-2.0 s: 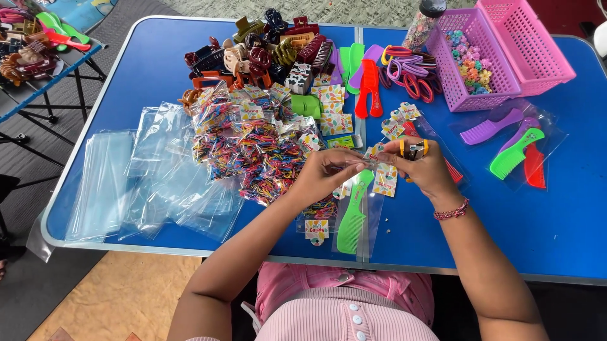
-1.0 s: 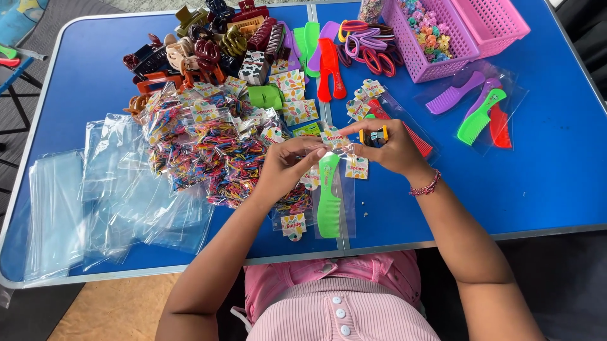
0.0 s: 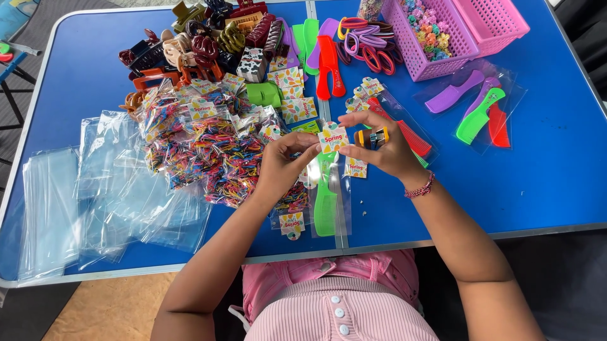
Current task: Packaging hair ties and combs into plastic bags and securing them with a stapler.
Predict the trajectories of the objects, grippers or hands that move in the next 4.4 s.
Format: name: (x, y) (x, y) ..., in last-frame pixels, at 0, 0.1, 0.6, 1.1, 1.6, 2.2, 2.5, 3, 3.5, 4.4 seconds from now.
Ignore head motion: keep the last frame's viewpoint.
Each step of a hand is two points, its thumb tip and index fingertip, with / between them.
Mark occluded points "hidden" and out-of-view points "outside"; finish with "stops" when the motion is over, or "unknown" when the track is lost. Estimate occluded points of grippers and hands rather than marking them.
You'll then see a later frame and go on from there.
green comb in clear bag: (327, 195) (328, 195) (338, 195) (339, 195) (337, 194) (340, 193) (338, 191) (339, 191) (338, 194) (337, 187)
colorful Spring header card: (333, 138) (333, 139) (338, 139) (337, 136) (343, 124) (335, 132) (344, 118) (332, 123) (334, 123) (337, 126)
small yellow stapler: (373, 137) (370, 137) (375, 133) (377, 130) (383, 126) (372, 134) (386, 125) (374, 129) stops
left hand: (322, 146)/(322, 140) (322, 148)/(322, 141) (321, 148)/(324, 140) (322, 150)/(323, 141) (320, 146)/(320, 140) (318, 148)/(327, 140) (325, 150)/(325, 139) (325, 152)/(325, 142) (325, 154)/(328, 144) (336, 166)/(329, 140)
right hand: (340, 148)/(338, 121) (338, 149)/(335, 120) (344, 145)/(340, 121) (347, 138)/(344, 118) (351, 126)/(354, 111) (342, 132)/(343, 126) (352, 125)/(354, 114) (342, 140)/(344, 121) (343, 134)/(345, 121) (344, 137)/(347, 132)

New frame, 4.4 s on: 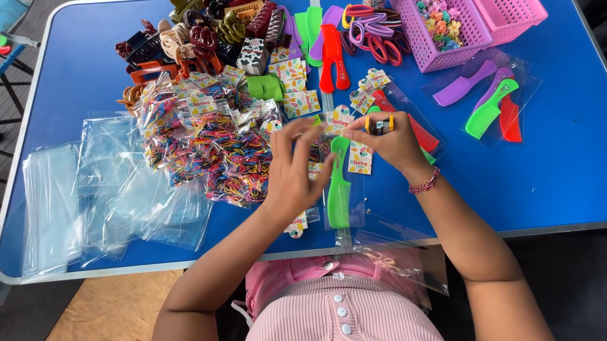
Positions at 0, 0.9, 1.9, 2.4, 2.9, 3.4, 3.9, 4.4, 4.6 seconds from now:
empty clear plastic bag: (398, 258) (388, 280) (31, 229) (54, 233) (71, 222) (108, 211) (129, 200) (141, 200) (134, 199)
left hand: (339, 164)/(331, 136) (374, 305)/(390, 277) (13, 203)/(3, 188) (39, 214)/(39, 213) (6, 204)/(1, 199) (90, 182)/(76, 179) (113, 180)/(103, 154) (139, 166)/(136, 151) (108, 157)/(104, 141)

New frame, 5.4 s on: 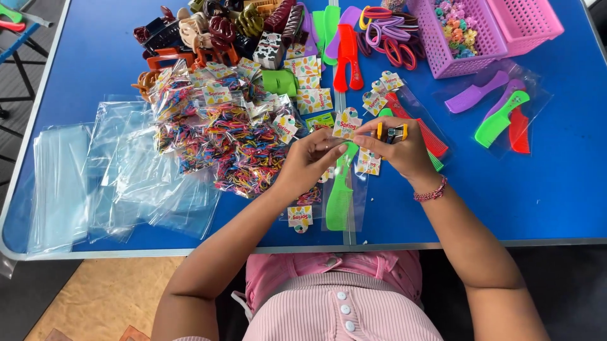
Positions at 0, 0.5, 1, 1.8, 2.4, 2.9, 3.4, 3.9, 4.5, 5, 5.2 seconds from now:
green comb in clear bag: (342, 188) (344, 189) (345, 183) (336, 189) (336, 189) (342, 188) (344, 189) (343, 190) (341, 202) (345, 211) (349, 213)
colorful Spring header card: (347, 125) (348, 124) (360, 115) (359, 122) (350, 131) (350, 130) (352, 132) (351, 133) (354, 145) (359, 154) (358, 158)
small yellow stapler: (392, 133) (393, 131) (407, 130) (404, 128) (390, 134) (390, 133) (392, 133) (392, 135) (379, 130) (377, 144) (367, 154)
left hand: (342, 148)/(346, 141) (340, 140)/(340, 129) (340, 139)/(343, 130) (340, 138)/(340, 131) (336, 135)/(337, 128) (337, 137)/(339, 130) (337, 139)/(338, 128) (341, 145)/(341, 131) (344, 153)/(343, 144) (348, 159)/(346, 151) (350, 162)/(349, 154)
right hand: (354, 138)/(358, 129) (360, 133)/(360, 129) (366, 128)/(369, 119) (367, 127)/(372, 116) (359, 137)/(363, 125) (359, 137)/(362, 124) (360, 138)/(363, 125) (359, 139)/(362, 125) (390, 114)/(365, 130) (375, 127)/(344, 127) (361, 143)/(339, 133)

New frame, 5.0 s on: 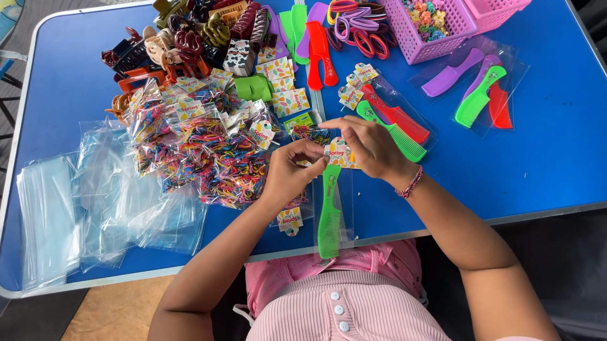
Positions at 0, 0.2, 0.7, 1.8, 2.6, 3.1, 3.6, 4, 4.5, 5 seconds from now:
green comb in clear bag: (331, 210) (334, 212) (337, 215) (325, 200) (322, 190) (324, 171) stops
colorful Spring header card: (339, 152) (336, 156) (334, 158) (329, 142) (306, 131) (315, 109) (313, 109) (312, 110) (310, 112) (312, 107)
small yellow stapler: (353, 140) (344, 152) hidden (370, 123) (366, 139) (364, 136) (363, 134) stops
empty clear plastic bag: hidden hidden (65, 176) (65, 176) (65, 176) outside (57, 214) (88, 216) (90, 225) hidden
left hand: (328, 158)/(325, 150) (330, 161)/(329, 153) (335, 164)/(334, 155) (322, 150)/(323, 142) (309, 141)/(307, 138) (12, 181)/outside (81, 206)/(56, 193) (96, 206)/(76, 175) (74, 194)/(72, 172) (9, 257)/outside
right hand: (346, 124)/(319, 127) (335, 142)/(315, 134) (329, 148)/(336, 159) (396, 97)/(356, 123) (374, 90)/(339, 134) (335, 140)/(338, 135) stops

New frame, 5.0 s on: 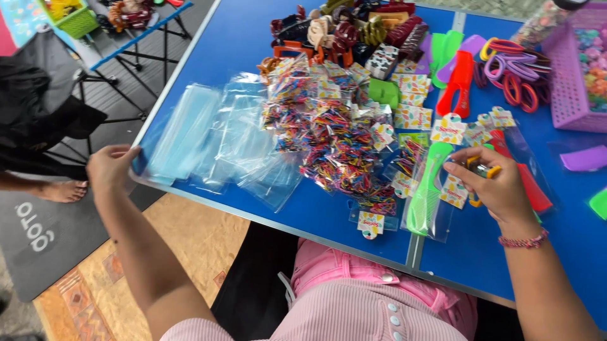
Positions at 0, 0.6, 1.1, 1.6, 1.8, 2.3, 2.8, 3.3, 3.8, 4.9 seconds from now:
green comb in clear bag: (429, 189) (447, 186) (446, 182) (445, 175) (440, 169) (440, 175) (561, 134) (530, 176) stops
colorful Spring header card: (449, 130) (467, 130) (479, 123) (462, 113) (448, 105) (453, 116) outside (516, 124) stops
small yellow stapler: (482, 173) (504, 176) (505, 172) (509, 176) (491, 175) (486, 178) (606, 164) outside outside (507, 178)
green comb in clear bag: (599, 203) (599, 203) (599, 203) (599, 203) (599, 203) (599, 203) (599, 203) (599, 203) outside (451, 198)
left hand: (139, 147)/(128, 147) (164, 116)/(157, 109) (318, 125)/(322, 118) (447, 190)/(455, 182) (440, 182)/(446, 175) (440, 190)/(447, 181) (434, 181)/(444, 174) (437, 181)/(448, 177) (436, 182)/(448, 179) (434, 170)/(445, 156)
right hand: (447, 167)/(453, 162) (468, 167)/(473, 159) (474, 162)/(475, 154) (477, 159)/(473, 153) (460, 174)/(456, 166) (448, 179)/(451, 175) (569, 136)/(570, 137) outside outside (471, 177)/(474, 174)

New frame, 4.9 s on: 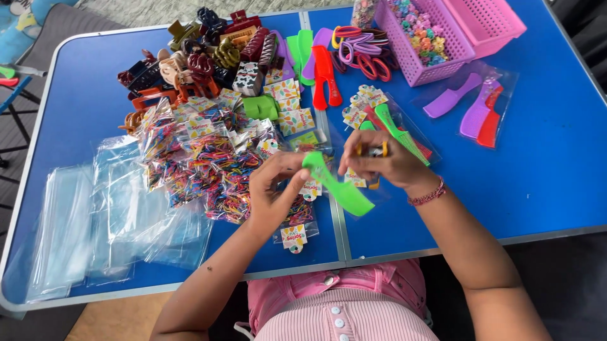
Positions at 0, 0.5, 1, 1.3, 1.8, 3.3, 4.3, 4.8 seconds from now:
green comb in clear bag: (339, 186) (329, 217) (328, 217) (327, 219) (325, 221) (328, 218) (319, 212) (320, 214)
left hand: (310, 170)/(312, 154) (318, 175)/(323, 168) (315, 170)/(320, 160) (315, 174)/(323, 166) (317, 176)/(325, 170) (319, 172)/(326, 164) (306, 167)/(319, 161) (306, 167)/(317, 160)
right hand: (346, 161)/(347, 157) (339, 164)/(334, 161) (337, 166)/(332, 161) (342, 163)/(335, 167) (343, 167)/(340, 169) (341, 168)/(339, 160) (358, 176)/(359, 151) (358, 186)/(358, 153)

